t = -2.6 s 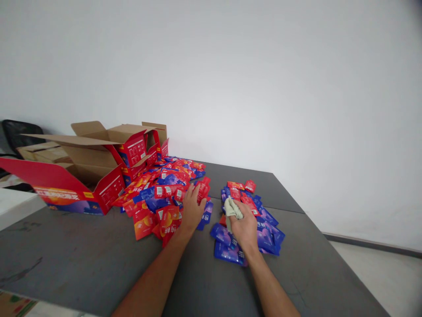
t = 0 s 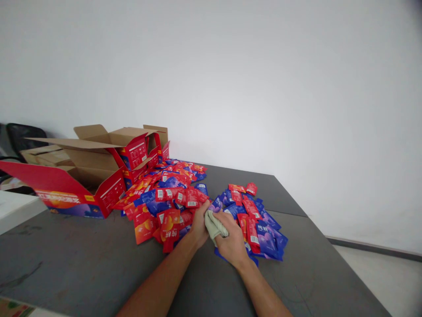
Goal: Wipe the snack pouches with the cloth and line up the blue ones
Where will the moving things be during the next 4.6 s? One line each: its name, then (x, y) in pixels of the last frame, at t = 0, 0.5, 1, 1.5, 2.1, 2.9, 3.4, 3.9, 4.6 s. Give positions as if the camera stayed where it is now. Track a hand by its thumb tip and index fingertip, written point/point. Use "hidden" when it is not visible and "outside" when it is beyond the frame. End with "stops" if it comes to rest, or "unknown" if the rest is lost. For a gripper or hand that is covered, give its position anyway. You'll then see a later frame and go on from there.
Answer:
pale green cloth: (214, 225) (223, 219) (236, 214) (242, 213) (235, 212) (227, 216) (226, 218) (216, 223) (218, 221)
blue snack pouch: (215, 208) (212, 218) (189, 196) (189, 200) stops
blue snack pouch: (219, 253) (219, 253) (219, 253) (233, 243) (222, 217) (220, 219) (217, 204) (220, 204) (222, 203)
left hand: (211, 202)/(215, 207) (215, 207)/(220, 207) (209, 210)/(211, 204) (225, 246)/(224, 238) (218, 223)/(223, 207) (216, 232)/(228, 206) (213, 205)/(212, 196) unknown
right hand: (220, 230)/(213, 215) (226, 222)/(223, 209) (236, 214)/(237, 205) (243, 214)/(244, 203) (237, 216)/(236, 203) (231, 222)/(227, 207) (228, 222)/(225, 207) (220, 230)/(214, 214) (223, 227)/(218, 211)

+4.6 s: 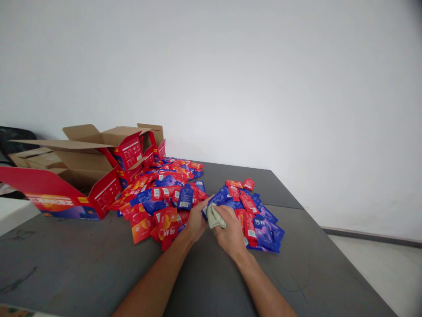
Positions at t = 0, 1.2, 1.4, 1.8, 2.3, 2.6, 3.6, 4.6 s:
pale green cloth: (215, 217) (239, 208) (239, 208) (233, 209) (209, 226) (229, 209) (218, 216) (237, 207)
blue snack pouch: (218, 199) (184, 202) stops
blue snack pouch: hidden (227, 211) (224, 215) (217, 211) (218, 204) (214, 218) (216, 205) (194, 193)
left hand: (210, 201)/(218, 197) (230, 222)/(227, 222) (230, 229)/(228, 216) (217, 211)/(222, 202) (212, 197)/(221, 196) (211, 200)/(222, 202) (210, 200)/(218, 200) (199, 198)/(199, 189)
right hand: (220, 222)/(215, 207) (241, 209)/(240, 200) (240, 209)/(240, 200) (234, 209)/(233, 199) (218, 230)/(206, 214) (229, 213)/(227, 201) (222, 219)/(217, 205) (238, 211)/(237, 200)

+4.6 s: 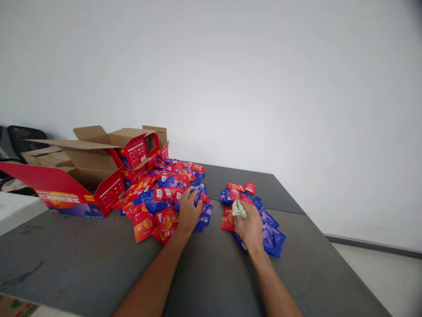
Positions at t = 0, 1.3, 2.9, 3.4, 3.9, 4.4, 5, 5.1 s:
pale green cloth: (238, 210) (219, 220) (222, 215) (217, 220) (218, 219) (221, 219) (258, 227) (259, 230)
blue snack pouch: (196, 195) (186, 197) (186, 197) (186, 197) (186, 197) hidden hidden hidden
red snack pouch: (228, 219) (216, 211) (211, 215) (215, 209) (204, 196) (182, 198) stops
left hand: (200, 200)/(200, 191) (217, 212)/(220, 203) (212, 205)/(217, 207) (213, 205)/(219, 208) (208, 202)/(206, 192) (201, 204)/(201, 195) (246, 227)/(238, 220) (248, 231)/(241, 219)
right hand: (239, 214)/(238, 202) (224, 225)/(217, 210) (225, 220)/(221, 206) (221, 226)/(215, 209) (222, 225)/(217, 210) (225, 222)/(221, 210) (259, 220)/(257, 212) (260, 221)/(258, 214)

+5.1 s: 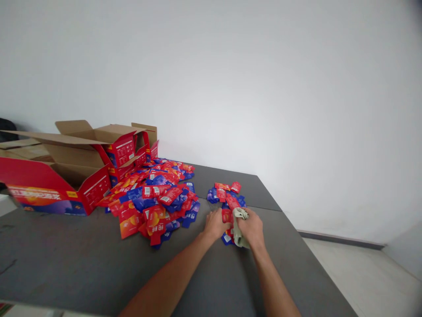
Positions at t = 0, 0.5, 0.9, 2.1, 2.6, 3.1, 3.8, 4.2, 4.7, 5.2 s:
pale green cloth: (239, 223) (225, 213) (213, 210) (209, 216) (204, 219) (209, 217) (214, 216) (224, 216) (231, 214) (217, 212)
red snack pouch: (227, 216) (209, 213) (202, 214) (199, 208) (203, 210) (201, 214) (188, 190) (174, 195) stops
red snack pouch: (228, 236) (228, 236) (228, 236) (228, 236) (228, 236) (228, 236) (228, 236) (228, 236) (218, 226) (207, 213)
left hand: (231, 225)/(225, 215) (210, 213)/(212, 207) (205, 205)/(208, 201) (199, 203)/(198, 197) (202, 202)/(207, 206) (204, 207)/(211, 201) (190, 200)/(191, 192) (200, 210)/(201, 207) (220, 238)/(220, 225) (207, 229)/(217, 208)
right hand: (241, 215)/(239, 210) (226, 209)/(224, 201) (215, 214)/(213, 202) (211, 220)/(208, 208) (208, 224)/(204, 209) (212, 222)/(207, 208) (216, 218)/(214, 207) (224, 213)/(225, 204) (232, 210)/(233, 202) (219, 219)/(215, 205)

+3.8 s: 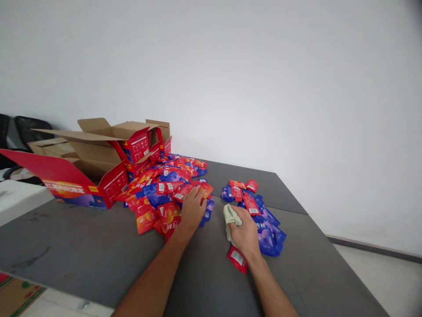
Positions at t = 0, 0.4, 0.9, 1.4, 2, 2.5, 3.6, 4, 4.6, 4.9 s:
pale green cloth: (231, 217) (242, 218) (250, 217) (234, 213) (238, 214) (232, 218) (223, 224) (216, 225) (215, 225) (220, 223)
red snack pouch: (202, 188) (187, 193) (187, 193) (187, 193) (187, 193) (187, 193) (187, 193) hidden hidden hidden
red snack pouch: (237, 259) (237, 259) (236, 239) (224, 225) (224, 224) (217, 210) (212, 201) (200, 201) hidden hidden
left hand: (204, 199)/(205, 190) (215, 210)/(216, 206) (238, 243)/(238, 228) (223, 232)/(234, 209) (223, 205)/(234, 209) (217, 209)/(215, 200) (213, 205)/(214, 195) (204, 214)/(205, 199) (199, 195)/(199, 186) (201, 191)/(200, 182)
right hand: (232, 220)/(230, 208) (242, 215)/(242, 205) (252, 213)/(252, 204) (236, 221)/(232, 205) (238, 216)/(236, 204) (235, 220)/(232, 208) (227, 230)/(220, 213) (222, 230)/(215, 215) (220, 229)/(213, 215) (223, 225)/(218, 213)

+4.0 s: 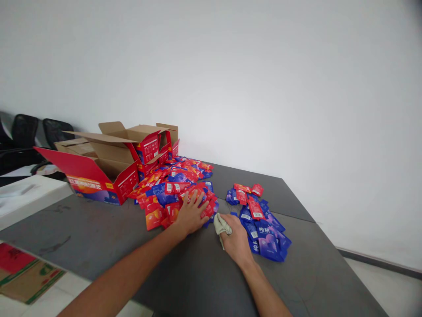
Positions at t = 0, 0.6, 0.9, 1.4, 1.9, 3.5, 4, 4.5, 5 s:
pale green cloth: (221, 226) (220, 226) (224, 224) (249, 221) (243, 221) (236, 218) (220, 231) (234, 222) (240, 221)
blue snack pouch: hidden hidden hidden (237, 232) (226, 219) (222, 222) (224, 210) (219, 198) (205, 199)
left hand: (209, 215)/(210, 201) (204, 196)/(205, 188) (206, 193)/(206, 184) (235, 222)/(229, 217) (228, 226)/(224, 207) (226, 208)/(231, 211) (223, 206)/(232, 210) (220, 207)/(219, 195) (224, 201)/(227, 195)
right hand: (226, 231)/(219, 216) (224, 230)/(218, 216) (227, 226)/(223, 214) (250, 218)/(250, 210) (244, 219)/(243, 210) (237, 221)/(236, 208) (228, 238)/(216, 222) (237, 226)/(233, 213) (242, 222)/(239, 211)

